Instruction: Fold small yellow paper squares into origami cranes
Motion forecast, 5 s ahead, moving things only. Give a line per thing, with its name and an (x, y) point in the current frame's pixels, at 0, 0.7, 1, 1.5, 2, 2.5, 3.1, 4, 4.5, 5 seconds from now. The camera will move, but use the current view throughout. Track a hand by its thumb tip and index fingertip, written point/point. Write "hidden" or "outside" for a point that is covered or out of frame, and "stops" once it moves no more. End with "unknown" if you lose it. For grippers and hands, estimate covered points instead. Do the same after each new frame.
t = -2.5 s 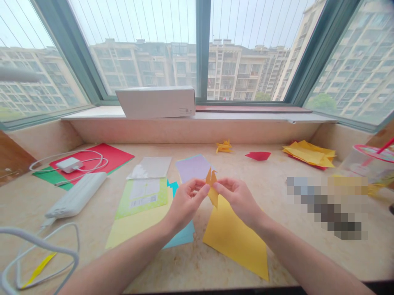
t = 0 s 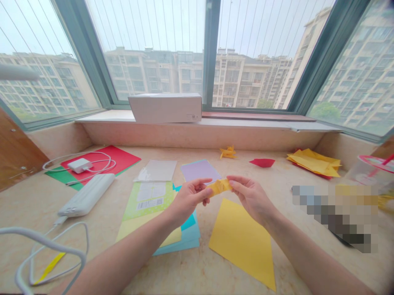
partly folded yellow paper crane: (220, 187) (219, 193) (220, 193) (213, 195) (218, 188) (213, 198) (216, 195) (218, 195) (218, 198) (224, 189)
left hand: (215, 189)/(214, 181) (218, 194)/(214, 198) (217, 192)/(212, 199) (217, 194)/(210, 190) (215, 188)/(209, 178) (215, 194)/(215, 196) (214, 194)/(216, 199) (215, 193)/(216, 195) (217, 193)/(216, 195) (221, 198)/(218, 206)
right hand: (230, 182)/(227, 179) (224, 189)/(221, 193) (226, 187)/(230, 197) (220, 192)/(220, 196) (221, 189)/(220, 187) (218, 194)/(218, 192) (221, 193)/(220, 196) (222, 193)/(221, 194) (222, 191)/(217, 190) (226, 184)/(222, 182)

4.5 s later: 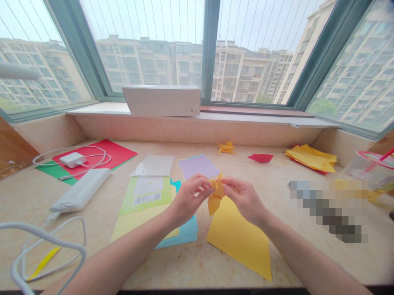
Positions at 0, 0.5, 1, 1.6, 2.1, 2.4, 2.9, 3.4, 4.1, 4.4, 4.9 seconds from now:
partly folded yellow paper crane: (216, 193) (222, 184) (215, 184) (190, 172) (199, 175) (204, 181) (202, 185) stops
finished yellow paper crane: (228, 146) (228, 146) (228, 146) (229, 145) (226, 167) (220, 181) (218, 184) stops
left hand: (215, 188)/(214, 190) (220, 193)/(216, 201) (213, 187)/(213, 188) (190, 168)/(192, 169) (199, 172)/(200, 174) (203, 178)/(203, 179) (201, 183)/(203, 186) (201, 187)/(203, 189) (201, 186)/(203, 188) (201, 186)/(202, 189) (200, 183)/(202, 185)
right hand: (221, 186)/(216, 185) (225, 179)/(220, 177) (223, 171)/(217, 167) (230, 140)/(232, 138) (231, 165)/(228, 164) (226, 180)/(221, 179) (223, 184)/(218, 184) stops

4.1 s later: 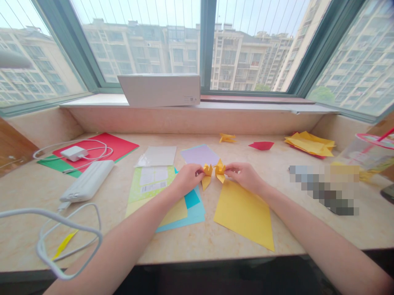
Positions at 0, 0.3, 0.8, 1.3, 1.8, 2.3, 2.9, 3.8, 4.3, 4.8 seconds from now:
partly folded yellow paper crane: (207, 175) (207, 174) (208, 172) (208, 164) (208, 162) stops
finished yellow paper crane: (220, 171) (220, 171) (219, 171) (220, 171) (221, 168) (224, 167) (225, 167) (227, 168) (226, 167) (228, 162)
left hand: (204, 174)/(206, 176) (204, 174)/(206, 176) (203, 171)/(206, 172) (204, 165)/(207, 165) (202, 165)/(206, 164) (202, 163)/(205, 163) (204, 165)/(205, 162) (205, 164)/(207, 163) (206, 166)/(208, 163) (208, 167)/(208, 158)
right hand: (226, 172)/(221, 171) (226, 172)/(221, 172) (226, 172)/(221, 172) (225, 172)/(221, 172) (227, 170)/(223, 169) (235, 170)/(228, 170) (236, 170)/(229, 170) (239, 172)/(232, 171) (238, 172)/(232, 171) (237, 165)/(232, 164)

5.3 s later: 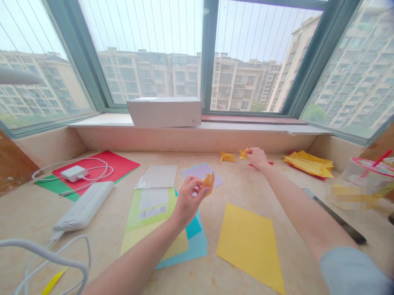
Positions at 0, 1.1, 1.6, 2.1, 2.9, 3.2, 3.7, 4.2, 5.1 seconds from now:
partly folded yellow paper crane: (209, 182) (214, 188) (220, 181) (220, 181) (220, 185) (219, 183) (220, 189) (220, 191) (217, 192)
left hand: (209, 187)/(207, 190) (212, 186)/(209, 184) (212, 186)/(210, 183) (210, 185)/(209, 182) (218, 189)/(214, 183) (218, 191)/(214, 185) (218, 193)/(217, 186) (218, 193)/(217, 185) (220, 197)/(223, 192)
right hand: (245, 153)/(246, 152) (220, 187)/(218, 182) (229, 181)/(228, 176) (230, 181)/(228, 176) (221, 194)/(213, 189) (220, 191)/(217, 176) (222, 189)/(216, 188) (222, 189)/(215, 187) (219, 193)/(222, 189)

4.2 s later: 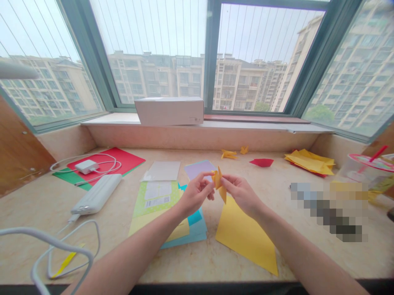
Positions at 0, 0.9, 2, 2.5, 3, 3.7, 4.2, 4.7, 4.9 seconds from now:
left hand: (217, 183)/(216, 177) (219, 187)/(222, 184) (212, 189)/(211, 196) (216, 185)/(216, 178) (212, 184)/(212, 180) (211, 179)/(207, 171) (221, 188)/(221, 194) (217, 180)/(216, 183) (216, 179)/(216, 182)
right hand: (220, 179)/(214, 179) (218, 183)/(221, 181) (221, 181)/(219, 185) (225, 176)/(224, 175) (225, 179)/(225, 173) (229, 175)/(228, 172) (229, 176)/(228, 170) (225, 182)/(222, 177) (223, 186)/(218, 181)

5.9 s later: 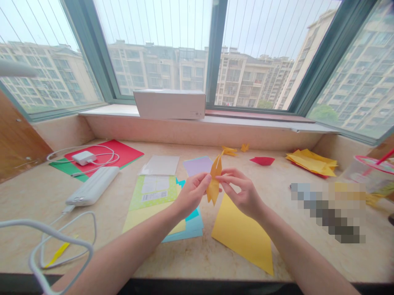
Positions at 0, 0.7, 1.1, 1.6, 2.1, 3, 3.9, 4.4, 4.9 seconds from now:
left hand: (214, 176)/(220, 180) (218, 182)/(216, 181) (217, 181)/(216, 178) (216, 180)/(218, 178) (215, 179)/(217, 180) (219, 183)/(217, 183) (214, 178)/(209, 177) (215, 180)/(217, 182) (217, 182)/(214, 183)
right hand: (223, 184)/(215, 179) (217, 183)/(218, 173) (220, 181)/(217, 175) (219, 181)/(218, 176) (223, 179)/(223, 170) (219, 181)/(220, 178) (219, 181)/(217, 173) (219, 182)/(217, 176) (216, 186)/(215, 182)

